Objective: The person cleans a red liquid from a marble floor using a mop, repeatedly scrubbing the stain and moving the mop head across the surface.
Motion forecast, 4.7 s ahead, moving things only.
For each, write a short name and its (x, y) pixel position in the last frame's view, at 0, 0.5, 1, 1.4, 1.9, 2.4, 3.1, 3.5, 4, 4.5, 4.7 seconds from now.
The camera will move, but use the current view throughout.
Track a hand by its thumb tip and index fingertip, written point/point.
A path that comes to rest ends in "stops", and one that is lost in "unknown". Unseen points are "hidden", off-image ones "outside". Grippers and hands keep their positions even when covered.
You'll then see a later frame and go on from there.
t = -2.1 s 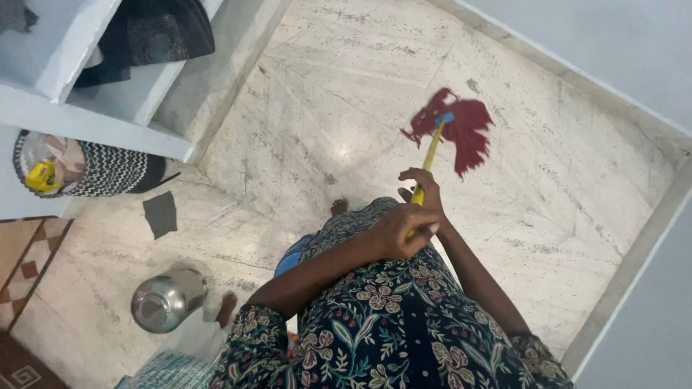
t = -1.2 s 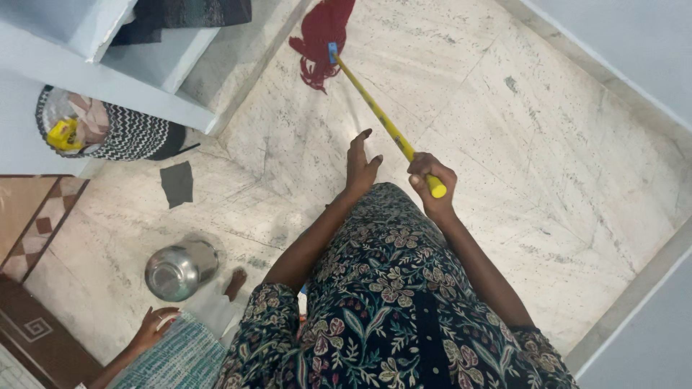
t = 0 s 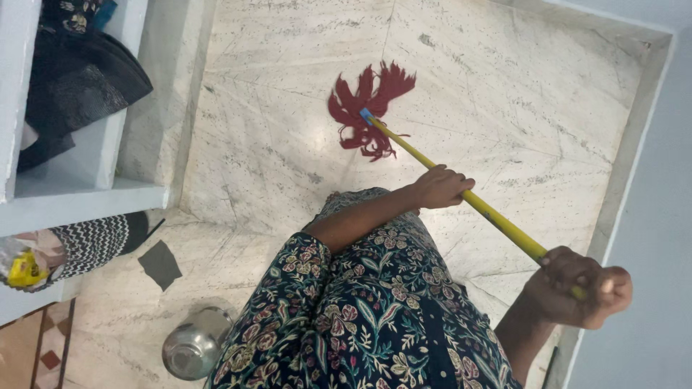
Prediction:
red string mop with yellow handle: (424, 160) (306, 118) (284, 115) (397, 139) (450, 185) (380, 142) (268, 108) (341, 131) (416, 165) (416, 152) (377, 144)
left hand: (459, 198)/(463, 189) (345, 133)/(343, 125) (335, 129)/(317, 110) (447, 173)/(446, 147) (488, 234)/(482, 222) (425, 164)/(417, 157) (327, 133)/(301, 108) (397, 171)/(372, 131) (436, 218)/(424, 211) (428, 225)/(421, 221) (423, 237)/(414, 230)
right hand: (610, 283)/(592, 282) (411, 151)/(406, 162) (373, 148)/(374, 164) (540, 205)/(524, 220) (622, 328)/(596, 335) (538, 201)/(527, 210) (338, 157)/(341, 157) (388, 204)/(387, 203) (442, 228)/(445, 205) (406, 176)/(412, 152) (380, 171)/(375, 159)

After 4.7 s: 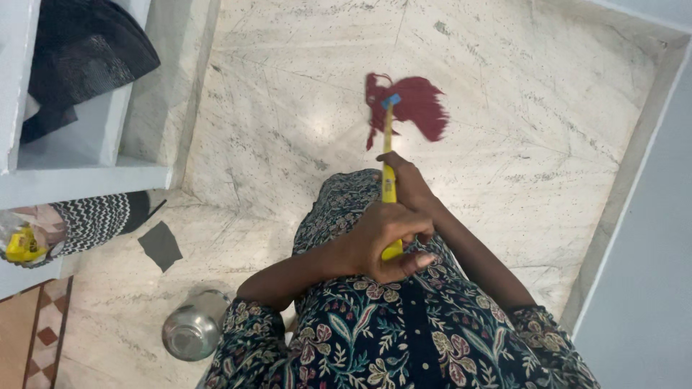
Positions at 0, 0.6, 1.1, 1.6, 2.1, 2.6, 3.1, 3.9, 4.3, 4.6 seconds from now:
red string mop with yellow handle: (387, 149) (362, 129) (468, 146) (553, 225) (527, 198) (426, 106) (414, 117) (528, 216) (509, 213) (473, 158)
left hand: (428, 257)/(418, 247) (446, 263)/(429, 229) (492, 236)/(479, 235) (565, 252)/(557, 253) (531, 216)/(520, 222) (418, 173)/(417, 179) (459, 207)/(451, 205) (525, 231)/(515, 239) (500, 209)/(488, 221) (452, 191)/(443, 202)
right hand: (386, 173)/(382, 160) (361, 164)/(365, 154) (441, 173)/(446, 165) (510, 230)/(521, 222) (491, 204)/(494, 201) (415, 133)/(413, 127) (410, 147)/(410, 139) (493, 227)/(500, 220) (477, 211)/(487, 202) (448, 171)/(449, 160)

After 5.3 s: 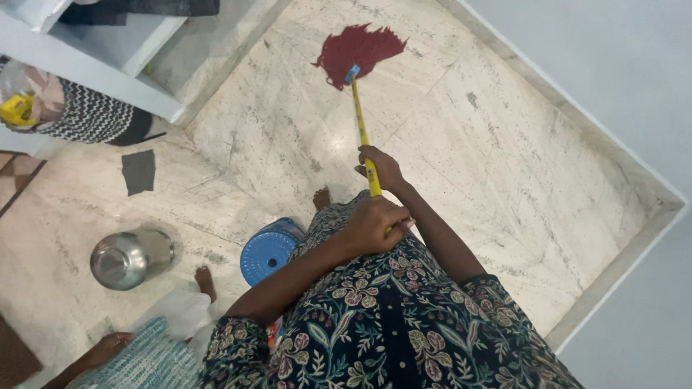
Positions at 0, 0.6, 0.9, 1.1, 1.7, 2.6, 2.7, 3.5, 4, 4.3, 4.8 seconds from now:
red string mop with yellow handle: (362, 130) (412, 142) (483, 168) (509, 194) (502, 289) (384, 117) (356, 93) (304, 107) (313, 116) (312, 114) (330, 124)
left hand: (409, 223)/(399, 227) (455, 261)/(446, 246) (484, 277)/(480, 263) (490, 283)/(487, 270) (506, 279)/(501, 278) (368, 165)/(368, 163) (356, 153)/(356, 149) (344, 194)/(345, 188) (350, 226)/(329, 221) (346, 195)/(324, 192) (344, 201)/(328, 203)
right hand: (357, 170)/(362, 160) (402, 173)/(405, 162) (455, 192)/(463, 184) (470, 214)/(479, 211) (466, 267)/(472, 267) (374, 162)/(372, 131) (345, 160)/(342, 134) (328, 167)/(329, 130) (317, 166)/(315, 163) (309, 145)/(311, 144) (323, 160)/(325, 156)

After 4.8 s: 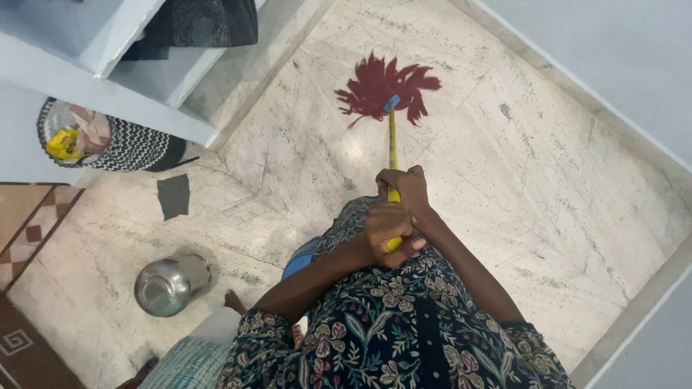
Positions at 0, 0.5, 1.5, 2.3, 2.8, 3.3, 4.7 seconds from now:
red string mop with yellow handle: (393, 155) (474, 195) (387, 130) (545, 179) (578, 255) (536, 207) (588, 281)
left hand: (422, 238)/(401, 240) (462, 271)/(445, 262) (445, 219)/(442, 214) (561, 277)/(558, 267) (547, 296)/(553, 293) (519, 248)/(529, 249) (579, 302)/(571, 307)
right hand: (379, 189)/(380, 185) (439, 226)/(442, 218) (389, 179)/(381, 172) (511, 214)/(510, 206) (520, 254)/(539, 241) (481, 220)/(490, 201) (535, 277)/(542, 274)

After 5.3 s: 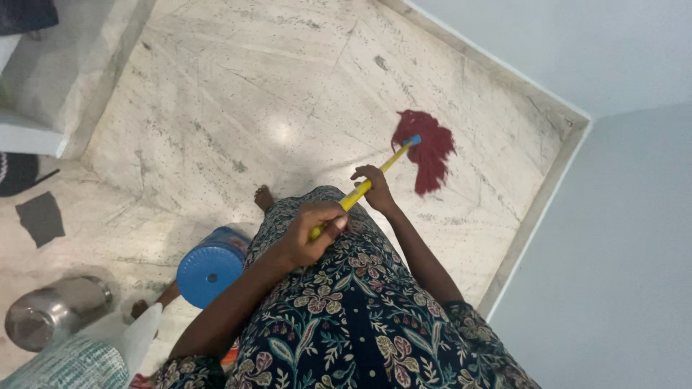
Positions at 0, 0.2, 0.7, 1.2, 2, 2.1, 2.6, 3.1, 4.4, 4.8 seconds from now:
red string mop with yellow handle: (378, 173) (341, 138) (299, 115) (437, 140) (388, 203) (365, 192) (250, 158) (291, 146) (373, 200) (234, 187)
left hand: (344, 223)/(347, 230) (320, 209)/(325, 213) (233, 159)/(251, 158) (395, 152)/(400, 159) (344, 164)/(348, 184) (312, 170)/(319, 192) (227, 224)/(234, 230) (293, 229)/(283, 218) (345, 196)/(367, 182) (173, 233)/(187, 221)
right hand: (356, 184)/(355, 177) (330, 164)/(324, 142) (290, 144)/(286, 132) (405, 149)/(414, 144) (362, 197)/(365, 185) (340, 192)/(344, 182) (253, 184)/(249, 173) (296, 167)/(292, 162) (353, 213)/(353, 180) (247, 214)/(222, 172)

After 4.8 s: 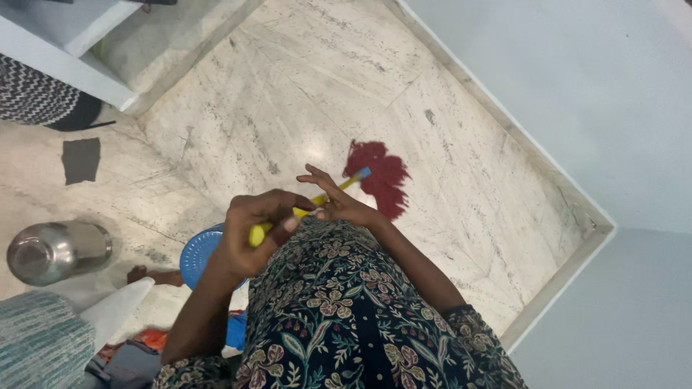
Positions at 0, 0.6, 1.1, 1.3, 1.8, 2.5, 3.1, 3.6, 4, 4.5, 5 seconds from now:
red string mop with yellow handle: (330, 194) (313, 93) (334, 112) (342, 140) (303, 132) (276, 98) (265, 127) (239, 93) (308, 128) (343, 155) (282, 119)
left hand: (296, 220)/(307, 213) (349, 155)/(342, 131) (352, 159)/(355, 139) (371, 178)/(376, 151) (333, 163)/(339, 157) (313, 145)/(300, 109) (318, 157)/(312, 156) (297, 136)/(282, 117) (346, 173)/(350, 150) (372, 203)/(364, 195) (323, 161)/(316, 159)
right hand: (319, 220)/(304, 176) (323, 166)/(334, 136) (376, 174)/(378, 171) (386, 213)/(395, 208) (339, 232)/(345, 229) (337, 153)/(336, 163) (311, 221)/(319, 218) (266, 160)/(275, 164) (301, 173)/(310, 191) (332, 235)/(343, 235) (311, 205)/(317, 206)

